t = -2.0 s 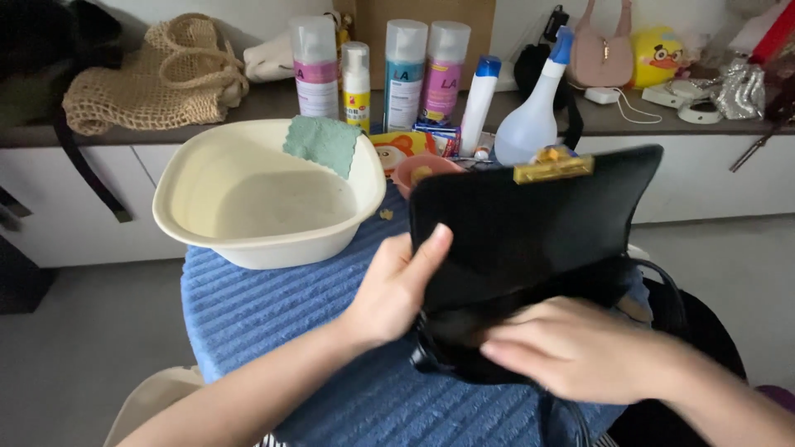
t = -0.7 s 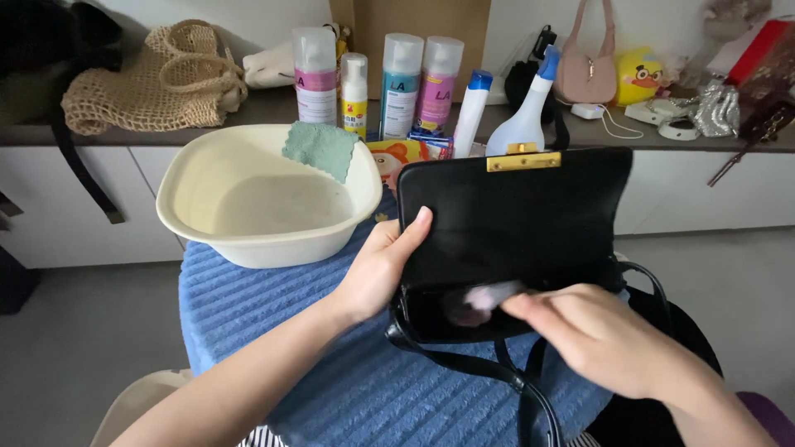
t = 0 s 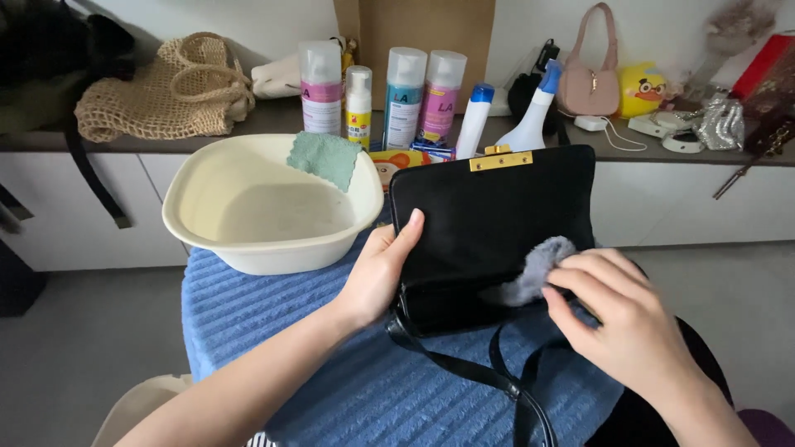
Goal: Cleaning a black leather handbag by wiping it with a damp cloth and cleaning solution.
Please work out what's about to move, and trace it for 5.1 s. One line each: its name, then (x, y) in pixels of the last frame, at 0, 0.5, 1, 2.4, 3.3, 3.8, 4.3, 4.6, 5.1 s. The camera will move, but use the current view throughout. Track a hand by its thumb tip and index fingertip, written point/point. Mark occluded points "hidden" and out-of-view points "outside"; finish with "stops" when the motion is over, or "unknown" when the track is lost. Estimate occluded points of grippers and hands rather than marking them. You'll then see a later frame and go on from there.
black leather handbag: (494, 242) (492, 234) (481, 225) (492, 236) (506, 246) (507, 248) (524, 259) (537, 268) (534, 254)
grey and pink wiping cloth: (538, 271) (473, 273) (447, 270) (501, 283) (508, 308) (455, 314) (522, 319) (462, 330) (487, 290)
left hand: (421, 214)/(449, 241) (417, 213)/(444, 238) (412, 208)/(430, 241) (430, 224)/(439, 261) (427, 225)/(453, 249) (425, 228)/(441, 258) (430, 233)/(456, 257) (441, 240)/(462, 263) (438, 235)/(454, 262)
right hand: (546, 298)/(546, 283) (482, 308)/(471, 286) (449, 317)/(437, 290) (475, 339)/(519, 301) (500, 355)/(514, 294) (459, 382)/(492, 327) (506, 360)/(537, 300) (457, 415)/(460, 314) (504, 308)/(486, 287)

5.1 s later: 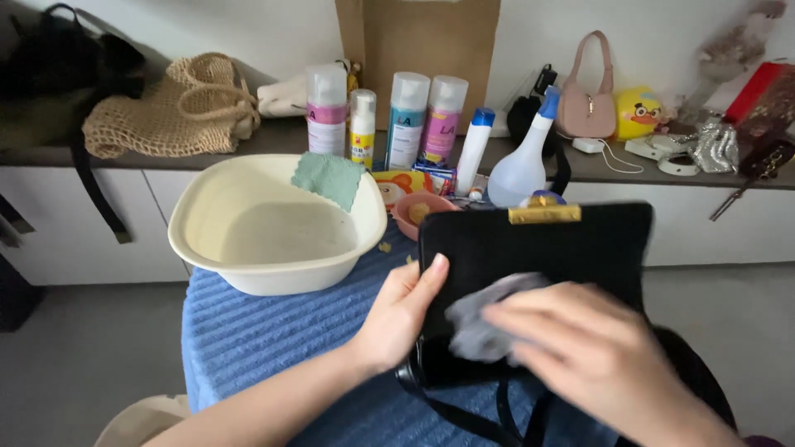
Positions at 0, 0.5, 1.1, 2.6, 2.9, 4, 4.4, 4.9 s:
black leather handbag: (537, 279) (517, 282) (525, 287) (540, 304) (522, 278) (502, 291) (486, 286) (484, 280)
grey and pink wiping cloth: (491, 317) (565, 305) hidden hidden (508, 349) (455, 321) (549, 287) (566, 291)
left hand: (441, 259)/(456, 285) (433, 253)/(462, 277) (442, 256)/(451, 288) (450, 265)/(424, 303) (434, 250)/(430, 289) (390, 354)/(439, 312) (448, 359)/(421, 330) (452, 373)/(430, 349)
right hand: (508, 335)/(490, 314) (582, 330)/(565, 319) (487, 432)/(469, 365) (532, 430)/(510, 372) (536, 368)/(516, 349) (490, 372)/(457, 355) (541, 342)/(528, 311) (545, 334)/(540, 300)

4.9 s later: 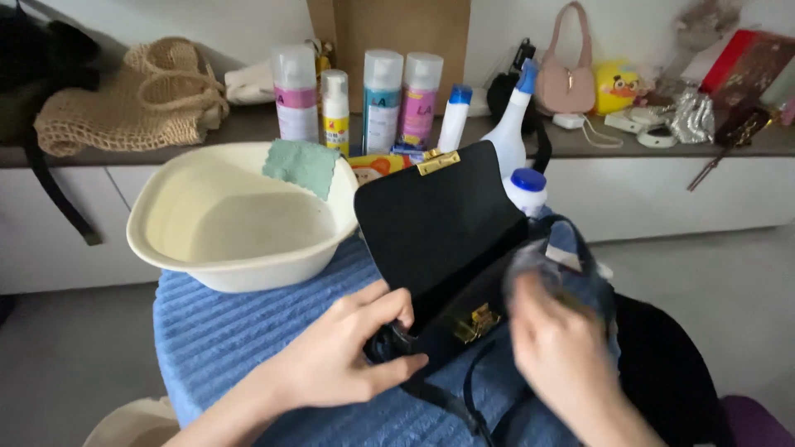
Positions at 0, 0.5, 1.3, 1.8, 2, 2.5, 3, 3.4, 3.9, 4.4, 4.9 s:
black leather handbag: (453, 261) (465, 263) (463, 264) (461, 265) (447, 260) (452, 266) (454, 266) (453, 264) (469, 253) (446, 277) (459, 289)
grey and pink wiping cloth: (540, 267) (437, 364) (483, 333) (578, 274) (552, 247) (523, 321) (531, 272) (520, 316) (427, 245) (485, 223) (415, 216)
left hand: (425, 357)/(401, 335) (392, 353)/(392, 329) (410, 334)/(371, 320) (407, 330)/(366, 319) (407, 330)/(373, 318) (416, 335)/(379, 317) (410, 337)/(380, 321) (415, 344)/(387, 327) (420, 367)/(400, 355) (426, 373)/(402, 368) (422, 383)/(397, 381)
right hand: (521, 312)/(515, 278) (462, 404)/(429, 377) (475, 359)/(478, 323) (579, 283)/(578, 253) (522, 296)/(529, 249) (502, 364)/(492, 325) (546, 295)/(538, 265) (518, 351)/(510, 302) (425, 304)/(383, 269) (465, 255)/(454, 213) (433, 249)/(403, 207)

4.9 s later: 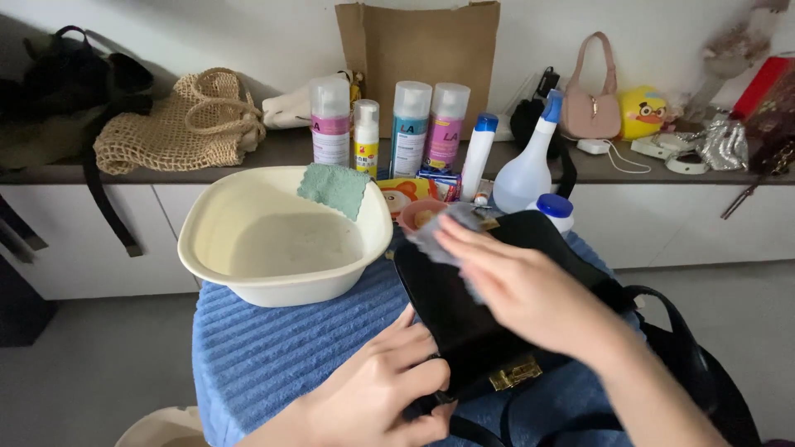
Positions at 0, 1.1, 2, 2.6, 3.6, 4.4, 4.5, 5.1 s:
black leather handbag: (491, 310) (514, 326) (496, 340) (520, 328) (493, 344) (499, 355) (511, 359) (459, 348)
grey and pink wiping cloth: (447, 238) (604, 345) (537, 275) (499, 306) (503, 344) (548, 314) (555, 320) (523, 332)
left hand: (454, 401)/(430, 397) (434, 355)/(416, 295) (435, 358)/(431, 331) (418, 353)/(416, 319) (431, 363)/(425, 338) (464, 423)/(440, 349) (469, 393)/(449, 333) outside/(419, 387)
right hand: (464, 271)/(435, 229) (627, 393)/(573, 361) (531, 315)/(530, 259) (418, 366)/(409, 289) (472, 386)/(490, 308) (540, 268)/(564, 316) (561, 284)/(571, 321) (511, 318)/(517, 279)

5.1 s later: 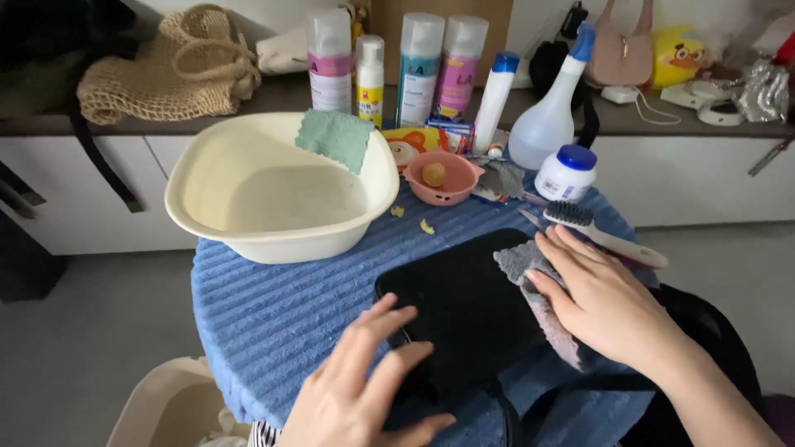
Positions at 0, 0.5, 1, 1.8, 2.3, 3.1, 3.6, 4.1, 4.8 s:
black leather handbag: (472, 310) (472, 293) (440, 308) (447, 318) (449, 310) (453, 313) (476, 295) (458, 315) (457, 316)
grey and pink wiping cloth: (540, 292) (374, 339) (505, 281) (482, 282) (510, 327) (524, 303) (405, 313) (465, 271) (445, 290)
left hand: (452, 413)/(429, 350) (413, 380)/(392, 375) (428, 386)/(399, 361) (435, 389)/(405, 366) (432, 396)/(403, 377) (430, 403)/(393, 391) (413, 395)/(376, 403) (421, 400)/(389, 388) (409, 388)/(387, 391)
right hand: (528, 277)/(535, 235) (381, 347)/(356, 286) (466, 269)/(498, 225) (439, 263)/(473, 228) (500, 327)/(472, 277) (504, 288)/(500, 232) (372, 360)/(320, 324) (443, 245)/(454, 205) (413, 263)/(410, 222)

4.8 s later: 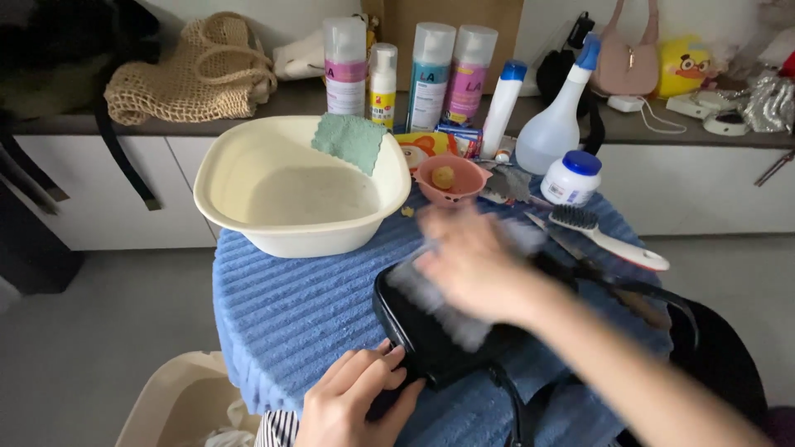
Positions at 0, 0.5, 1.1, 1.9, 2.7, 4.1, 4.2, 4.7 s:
black leather handbag: (466, 310) (464, 311) (468, 307) (460, 304) (461, 304) (460, 302) (462, 302) (474, 292)
grey and pink wiping cloth: (453, 288) (494, 258) (521, 288) (504, 274) (522, 266) (497, 297) (517, 262) (442, 320)
left hand: (418, 378)/(398, 378) (419, 377)/(406, 364) (421, 380)/(408, 366) (418, 377)/(402, 367) (426, 375)/(397, 394) (422, 377)/(407, 369) (421, 378)/(408, 369) (416, 378)/(392, 389)
right hand: (425, 261)/(422, 223) (502, 258)/(470, 235) (515, 282)/(495, 225) (499, 260)/(494, 217) (521, 254)/(512, 214) (509, 295)/(477, 250) (512, 256)/(502, 216) (420, 375)/(376, 324)

